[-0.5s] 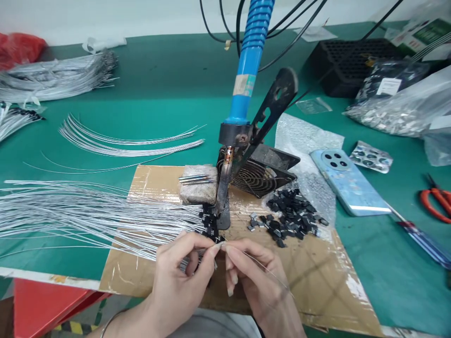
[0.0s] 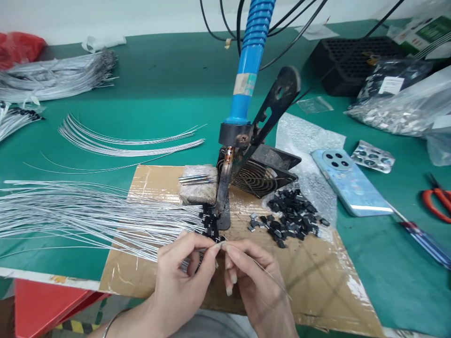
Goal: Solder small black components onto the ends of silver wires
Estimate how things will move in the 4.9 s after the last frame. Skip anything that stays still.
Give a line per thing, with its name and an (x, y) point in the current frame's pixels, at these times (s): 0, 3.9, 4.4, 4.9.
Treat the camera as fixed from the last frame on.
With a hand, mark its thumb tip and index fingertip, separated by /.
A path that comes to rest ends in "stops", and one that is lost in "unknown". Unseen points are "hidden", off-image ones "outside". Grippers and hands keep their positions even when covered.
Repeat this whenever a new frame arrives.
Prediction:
thin solder wire: (264, 269) outside (266, 333) (276, 323)
pair of silver wires: (201, 252) (170, 328) (192, 319) (200, 302)
left hand: (212, 246)/(218, 256) outside outside (219, 317)/(219, 332)

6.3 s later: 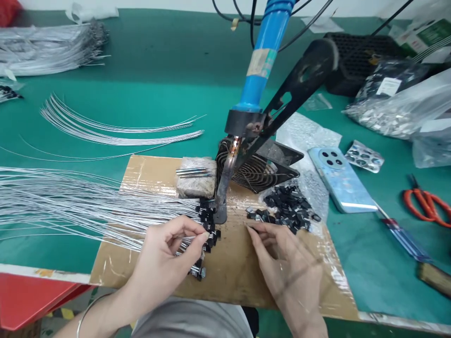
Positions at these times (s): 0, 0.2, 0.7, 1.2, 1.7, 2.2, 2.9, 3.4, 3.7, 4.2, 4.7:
thin solder wire: (283, 266) (291, 260) (276, 266) (261, 263) (262, 264) (262, 266) (261, 264) (261, 265) (262, 256) (256, 269) (255, 264)
pair of silver wires: (189, 238) (188, 239) (190, 242) (191, 241) (192, 243) (192, 244) (192, 243) (193, 241) (194, 236) (193, 224) (192, 219)
small black component: hidden (251, 230) (232, 242) (219, 241) (219, 241) (219, 242) (219, 241) (220, 240) (220, 234) (218, 222) (217, 216)
left hand: (203, 236)/(205, 240) (203, 236)/(204, 244) (206, 238)/(205, 244) (209, 238)/(208, 247) (208, 240)/(211, 250) (208, 240)/(211, 252) (209, 239)/(212, 250) (211, 238)/(212, 249) (212, 232)/(213, 240) (207, 222)/(209, 229) (208, 215)/(210, 223)
right hand: (254, 230)/(253, 229) (255, 235)/(255, 232) (232, 239)/(233, 240) (221, 236)/(221, 238) (222, 236)/(222, 238) (220, 238)/(220, 240) (221, 237)/(221, 239) (225, 233)/(219, 236) (255, 241)/(231, 229) (237, 242)/(242, 253) (235, 234)/(240, 249)

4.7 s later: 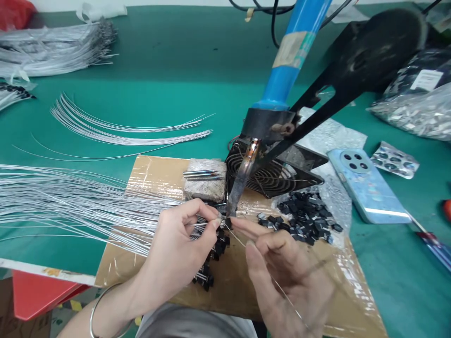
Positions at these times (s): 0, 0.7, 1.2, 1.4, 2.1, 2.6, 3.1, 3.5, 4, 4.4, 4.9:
thin solder wire: (271, 280) (273, 270) (277, 272) (278, 272) (280, 274) (276, 272) stops
left hand: (217, 222)/(219, 229) (215, 214)/(220, 220) (217, 215)/(222, 221) (217, 215)/(222, 221) (215, 217)/(219, 223) stops
right hand: (248, 244)/(254, 262) (246, 237)/(253, 254) (248, 235)/(256, 254) (248, 236)/(255, 255) (248, 238)/(256, 256) (246, 238)/(255, 254) stops

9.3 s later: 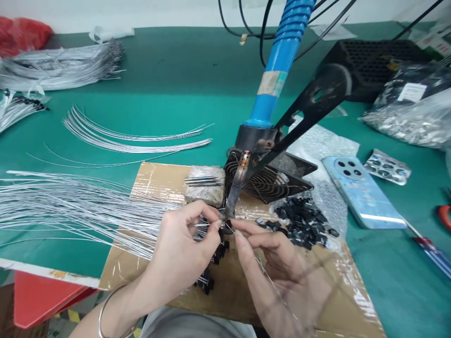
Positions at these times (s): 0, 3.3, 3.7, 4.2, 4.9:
thin solder wire: (264, 270) hidden (277, 289) (269, 287) (260, 290)
pair of silver wires: (202, 225) (221, 289) stops
small black component: (228, 224) (245, 299) stops
pair of silver wires: hidden (140, 203) (191, 252) (197, 248) (204, 262)
left hand: (216, 224)/(220, 231) (138, 201)/(136, 209) (174, 244)/(167, 254) (180, 240)/(175, 253) (213, 268)/(220, 276)
right hand: (236, 240)/(242, 249) (310, 249)/(301, 251) (229, 258)/(233, 276) (226, 258)/(230, 279) (226, 269)/(225, 290)

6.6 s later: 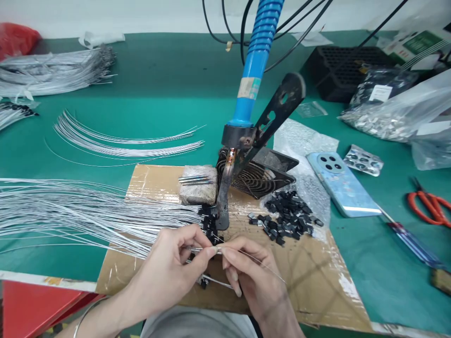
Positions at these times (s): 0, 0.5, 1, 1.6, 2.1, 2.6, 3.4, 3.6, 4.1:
thin solder wire: (258, 263) (257, 263) (256, 263) (256, 268) (257, 266) (260, 261) (264, 270) (290, 261) (299, 268)
pair of silver wires: (197, 249) (198, 246) (197, 242) (197, 245) (198, 245) (199, 249) (195, 244) (192, 241) (191, 239)
left hand: (216, 251)/(209, 263) (209, 243)/(209, 258) (209, 239)/(209, 251) (209, 241)/(213, 255) (209, 242)/(212, 256) (208, 245)/(213, 259) (206, 240)/(209, 250) (205, 237)/(207, 240) (205, 236)/(207, 242)
right hand: (225, 248)/(221, 256) (227, 246)/(220, 253) (231, 242)/(219, 239) (220, 246)/(217, 245) (223, 245)/(220, 248) (226, 249)/(223, 259) (233, 243)/(224, 242) (255, 227)/(257, 223) (254, 228)/(259, 230)

